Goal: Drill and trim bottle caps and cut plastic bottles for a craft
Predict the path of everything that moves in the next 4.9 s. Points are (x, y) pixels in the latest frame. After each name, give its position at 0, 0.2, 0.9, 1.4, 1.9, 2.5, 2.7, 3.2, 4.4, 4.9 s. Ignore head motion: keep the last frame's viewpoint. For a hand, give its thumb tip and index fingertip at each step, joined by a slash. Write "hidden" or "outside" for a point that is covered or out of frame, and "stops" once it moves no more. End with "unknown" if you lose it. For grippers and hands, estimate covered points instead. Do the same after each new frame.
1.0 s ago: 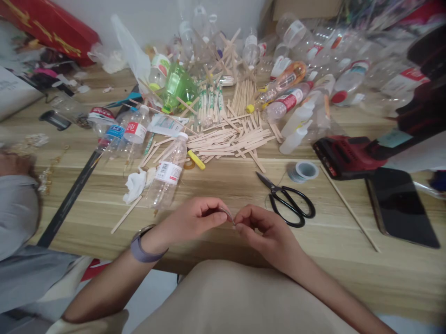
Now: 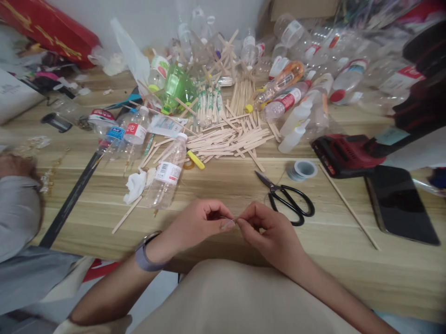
white plastic bottle-cap ring with thin string: hidden hidden hidden (242, 210) (231, 225) hidden hidden hidden hidden hidden
left hand: (235, 224)/(232, 226) (236, 223)/(232, 224) (232, 216)/(229, 224) (228, 214)/(232, 222) (226, 210)/(225, 218) (229, 217)/(232, 218) (230, 214)/(231, 213) (229, 216)/(230, 221) (229, 219)/(229, 225) (229, 219)/(230, 225)
right hand: (238, 222)/(244, 229) (239, 222)/(243, 229) (239, 209)/(243, 219) (251, 205)/(249, 218) (242, 214)/(243, 227) (240, 210)/(241, 220) (240, 212)/(239, 222) (241, 213)/(238, 220) (242, 220)/(239, 223) (245, 219)/(242, 226)

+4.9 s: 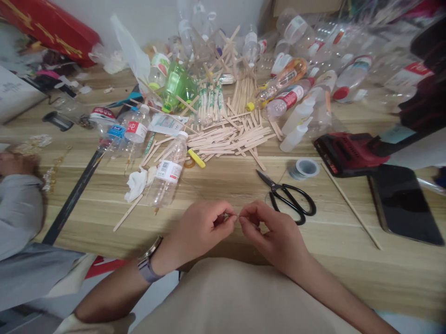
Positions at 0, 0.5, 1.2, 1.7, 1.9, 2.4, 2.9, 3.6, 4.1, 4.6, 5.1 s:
left hand: (230, 217)/(231, 224) (234, 222)/(233, 228) (232, 223)/(236, 228) (234, 223)/(233, 234) (236, 223)/(232, 235) (235, 224)/(232, 235) (228, 223)/(229, 234) (228, 218)/(231, 230) (230, 220)/(234, 229) (230, 219)/(233, 225) (232, 220)/(233, 229)

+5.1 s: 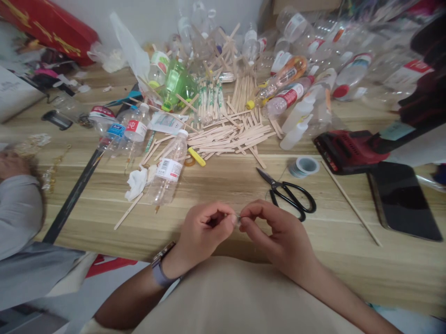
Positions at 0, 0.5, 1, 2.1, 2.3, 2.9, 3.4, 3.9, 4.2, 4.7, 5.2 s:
white plastic bottle-cap ring with thin string: (237, 223) (239, 221) hidden (236, 228) (236, 220) (242, 215) (237, 225) (234, 203) hidden hidden hidden
left hand: (234, 217)/(234, 226) (235, 219)/(237, 227) (232, 219)/(233, 226) (230, 219)/(230, 226) (233, 218)/(231, 225) (229, 217)/(230, 220) (226, 220)/(232, 228) (229, 210)/(232, 215) (234, 204)/(234, 211) (238, 210)/(236, 221) (231, 210)/(233, 216)
right hand: (245, 217)/(242, 224) (243, 218)/(240, 222) (247, 216)/(240, 222) (240, 219)/(239, 228) (245, 214)/(241, 224) (260, 203)/(259, 214) (255, 213)/(254, 230) (249, 213)/(245, 225) (245, 212)/(240, 222) (239, 206)/(235, 210) (240, 210)/(236, 217)

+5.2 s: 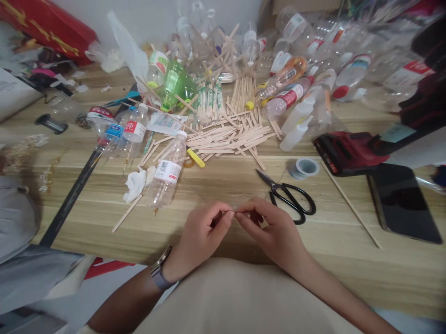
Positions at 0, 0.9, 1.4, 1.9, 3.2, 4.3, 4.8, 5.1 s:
white plastic bottle-cap ring with thin string: hidden hidden hidden (240, 228) (244, 231) (239, 234) (255, 210) (265, 196)
left hand: (230, 213)/(232, 219) (236, 213)/(234, 222) (234, 215)/(235, 218) (234, 220)/(236, 224) (227, 214)/(236, 222) (228, 221)/(239, 227) (168, 166)/(158, 151) (178, 165)/(176, 161)
right hand: (239, 213)/(236, 220) (246, 211)/(244, 219) (247, 216)/(245, 227) (246, 217)/(245, 226) (257, 205)/(258, 218) (253, 219)/(253, 234) unknown

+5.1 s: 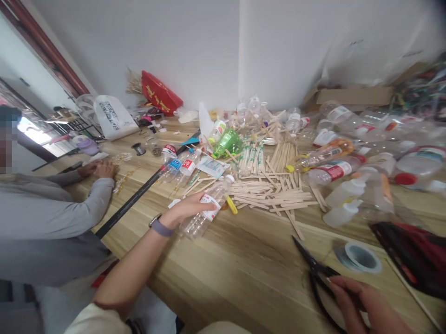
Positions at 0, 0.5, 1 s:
white plastic bottle-cap ring with thin string: (302, 273) (318, 257) (318, 257)
clear plastic bottle with white cap and white-red label: (208, 208) (254, 224) (254, 240)
left hand: (217, 206)/(215, 202) (254, 215)/(252, 200) (252, 236)/(256, 213)

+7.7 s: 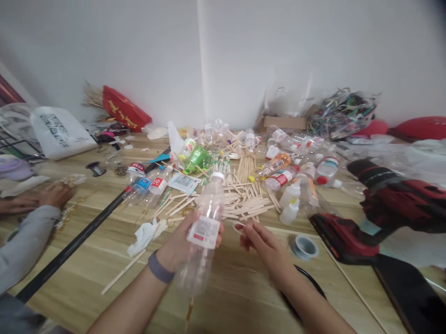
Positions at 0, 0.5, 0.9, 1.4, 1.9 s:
white plastic bottle-cap ring with thin string: (239, 227) (324, 275) (296, 271) (259, 266) (251, 259)
clear plastic bottle with white cap and white-red label: (203, 236) (179, 264) (184, 264) (196, 270) (198, 273)
left hand: (201, 213)/(221, 215) (172, 248)/(203, 230) (181, 248)/(207, 235) (194, 252)/(216, 242) (195, 255)/(219, 244)
right hand: (244, 223)/(243, 241) (312, 260)/(310, 285) unknown

